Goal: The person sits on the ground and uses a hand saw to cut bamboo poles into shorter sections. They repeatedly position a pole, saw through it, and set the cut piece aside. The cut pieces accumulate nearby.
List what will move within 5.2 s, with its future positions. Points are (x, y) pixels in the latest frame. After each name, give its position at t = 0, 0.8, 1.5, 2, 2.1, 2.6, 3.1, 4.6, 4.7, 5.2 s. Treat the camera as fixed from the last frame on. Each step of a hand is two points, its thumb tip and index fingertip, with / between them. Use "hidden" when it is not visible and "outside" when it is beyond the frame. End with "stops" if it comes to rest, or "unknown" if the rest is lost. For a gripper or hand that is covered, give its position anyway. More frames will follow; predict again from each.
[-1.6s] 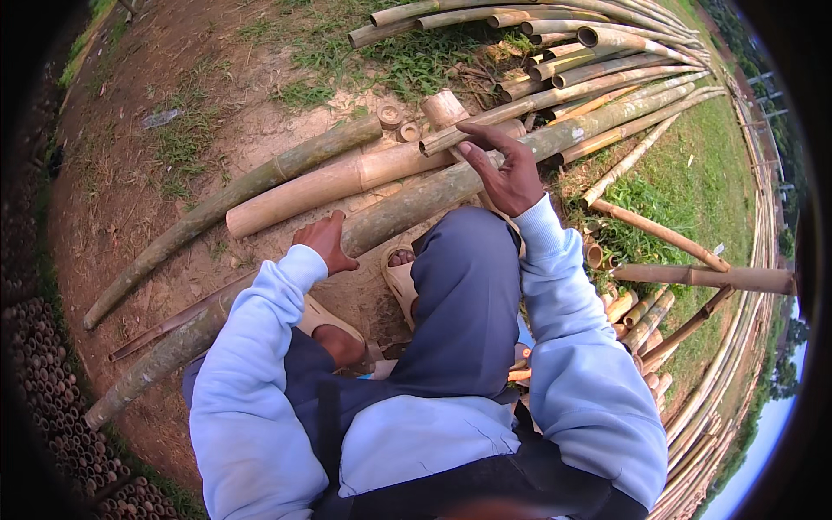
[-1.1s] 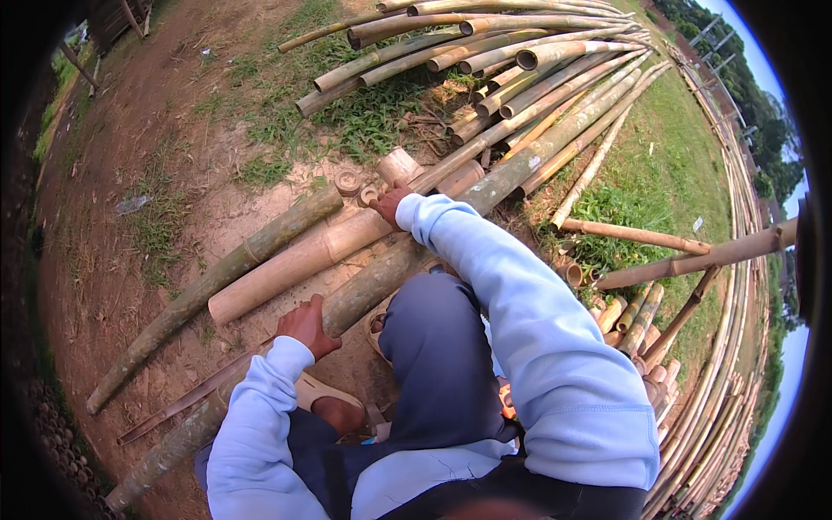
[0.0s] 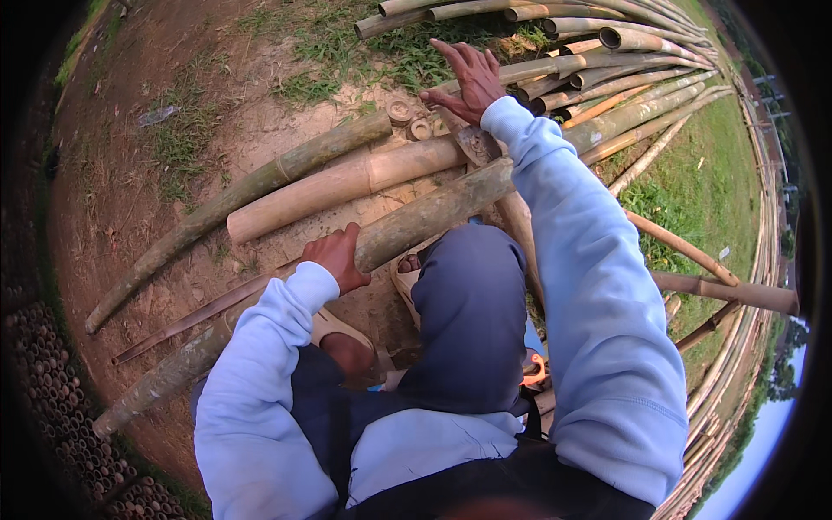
long mottled green bamboo pole: (442, 208) (380, 176) (362, 189) (409, 143) stops
thin tan split bamboo stick: (221, 303) (221, 303) (268, 288) (222, 308) (214, 301) (188, 290) (175, 281) (211, 255) stops
hand saw with orange handle: (533, 348) hidden hidden hidden hidden hidden hidden (504, 308) (505, 303) (536, 321)
pale weathered bamboo pole: (559, 65) (534, 72) stops
left hand: (364, 276)/(348, 239) (236, 277)/(233, 233) (173, 271)/(137, 264) (170, 334)/(179, 334) (165, 327)/(172, 327) (143, 318)/(147, 322) (142, 311)/(142, 315) (323, 223)/(306, 174) (324, 224)/(307, 174) (328, 222)/(315, 173)
right hand: (427, 96)/(438, 42) (470, 232)/(464, 209) (452, 212)/(447, 206) (446, 213)/(430, 197) (446, 209)/(426, 191) (388, 206)/(364, 186) (362, 198)/(334, 179) (499, 372)/(513, 363) (500, 378)/(513, 367) (553, 385)/(555, 382)

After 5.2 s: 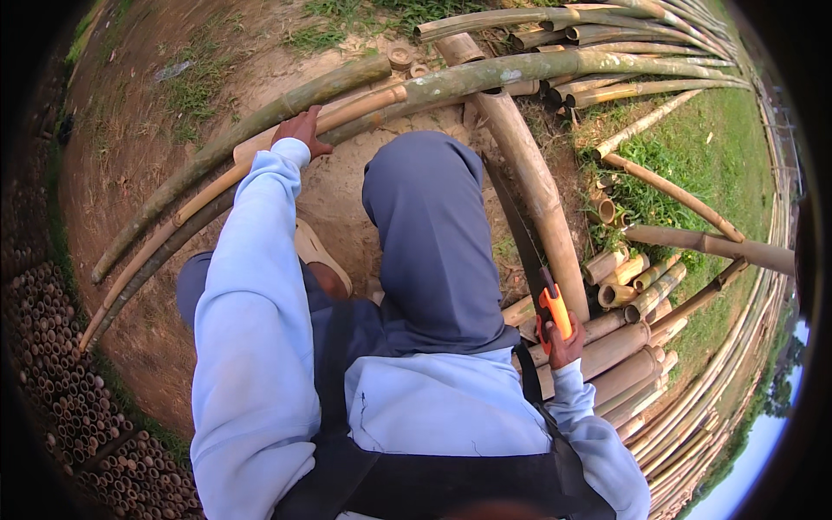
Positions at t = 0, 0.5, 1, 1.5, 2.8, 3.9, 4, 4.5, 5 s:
thin tan split bamboo stick: (214, 190) (213, 192) (215, 190) (215, 191) (216, 192) (216, 228) (216, 237) (240, 260) (289, 255)
hand saw with orange handle: (530, 253) (515, 207) (469, 165) (458, 158) (427, 118) (426, 102) stops
left hand: (327, 151)/(318, 107) (330, 150)/(319, 109) (329, 154)/(316, 116) (333, 154)/(314, 115) (332, 154)/(315, 121) (344, 186)/(337, 174) (345, 190)/(339, 184) (364, 207)/(359, 203) (365, 208)/(361, 203)
right hand: (548, 327)/(551, 325) (569, 303)/(571, 289) (502, 233)/(503, 222) (482, 227)/(488, 217) (449, 191)/(454, 183) (459, 165)/(458, 159) (460, 167)/(458, 159) stops

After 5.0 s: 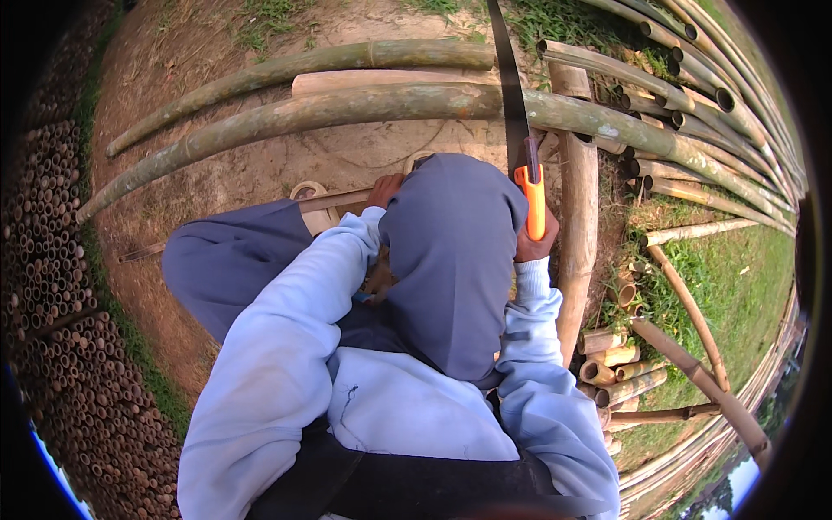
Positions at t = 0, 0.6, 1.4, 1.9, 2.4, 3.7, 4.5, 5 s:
hand saw with orange handle: (517, 123) (515, 131) (515, 233) (514, 230) (514, 201) (515, 140) (514, 219) (519, 229)
left hand: (405, 187)/(404, 181) (369, 120)/(361, 85) stops
right hand: (516, 203)/(519, 191) (508, 209)/(512, 197) (506, 308)/(515, 286) (500, 301)/(509, 282) (503, 283)/(511, 263) (511, 225)/(515, 213) (504, 296)/(507, 287) (509, 291)/(513, 282)

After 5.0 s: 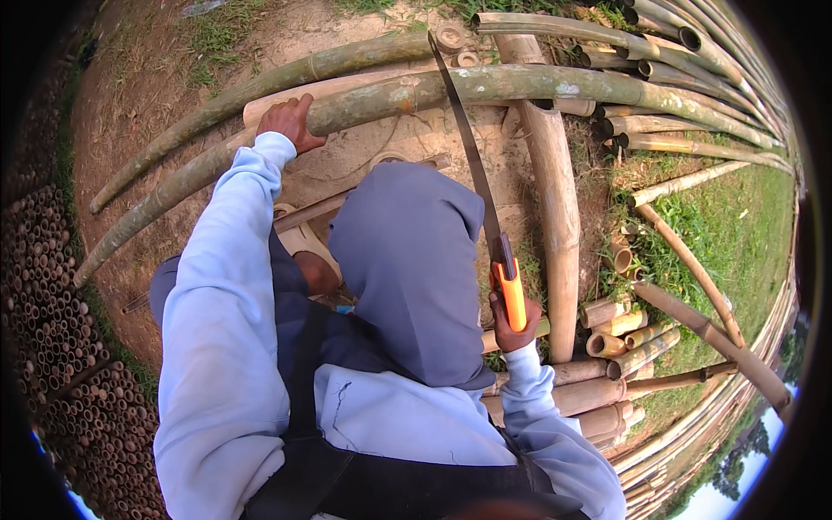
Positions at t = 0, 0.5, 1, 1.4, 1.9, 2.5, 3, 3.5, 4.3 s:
hand saw with orange handle: (489, 214) (490, 222) (488, 229) (478, 188) (476, 176) (486, 218) (480, 196) (474, 180) (462, 125)
right hand: (489, 281)/(492, 270) (491, 290)/(494, 282) (486, 298)/(491, 291) (479, 277)/(485, 269) (482, 263)/(486, 254) (484, 284)/(487, 281) (481, 277)/(486, 275) (477, 271)/(482, 265) (474, 214)/(478, 206)

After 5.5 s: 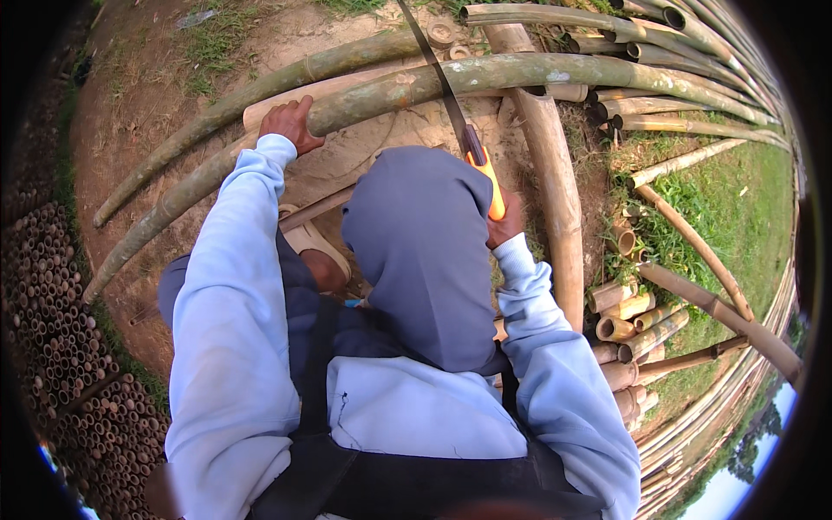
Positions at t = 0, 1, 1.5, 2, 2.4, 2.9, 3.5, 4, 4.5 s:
hand saw with orange handle: (458, 120) (454, 105) (453, 101) (456, 108) (476, 172) (476, 136) (475, 167) (490, 223) (479, 190)
right hand: (476, 209)/(478, 205) (473, 198)/(476, 191) (478, 198)/(479, 188) (473, 192)/(477, 187) (485, 247)/(489, 235) (511, 264)/(511, 250) (488, 250)/(491, 235) (489, 278)/(492, 268) (487, 267)/(491, 256)

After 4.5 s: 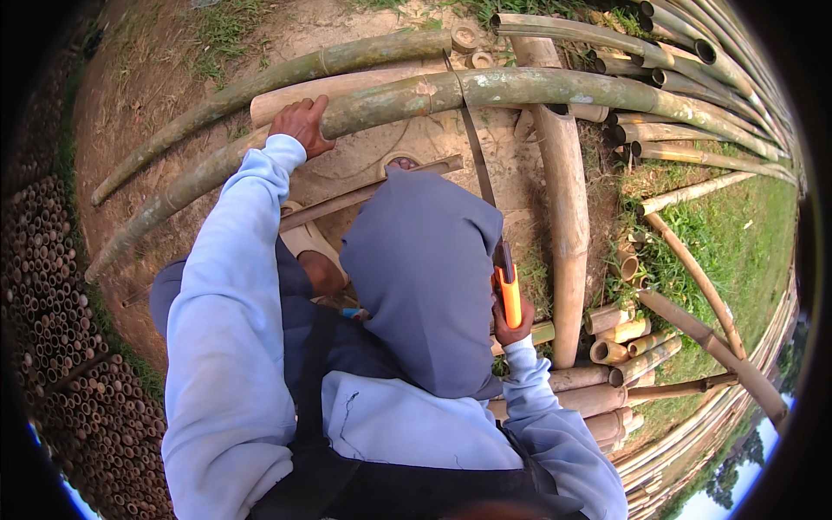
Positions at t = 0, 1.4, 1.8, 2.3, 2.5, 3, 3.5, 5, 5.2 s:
hand saw with orange handle: (490, 205) (469, 138) (467, 118) (474, 130) (469, 112) (487, 200) (485, 200) (483, 193) (473, 145)
left hand: (329, 141)/(320, 106) (324, 136)/(320, 99) (326, 139)/(320, 101) (330, 141)/(324, 103) (333, 139)/(326, 100) (358, 131)/(350, 100) stops
right hand: (491, 285)/(495, 274) (472, 220)/(478, 223) (475, 206)/(480, 208) (482, 214)/(488, 208) (467, 186)/(478, 175) (489, 286)/(494, 273) (486, 284)/(492, 270) (485, 265)/(489, 263) (479, 220)/(482, 218)

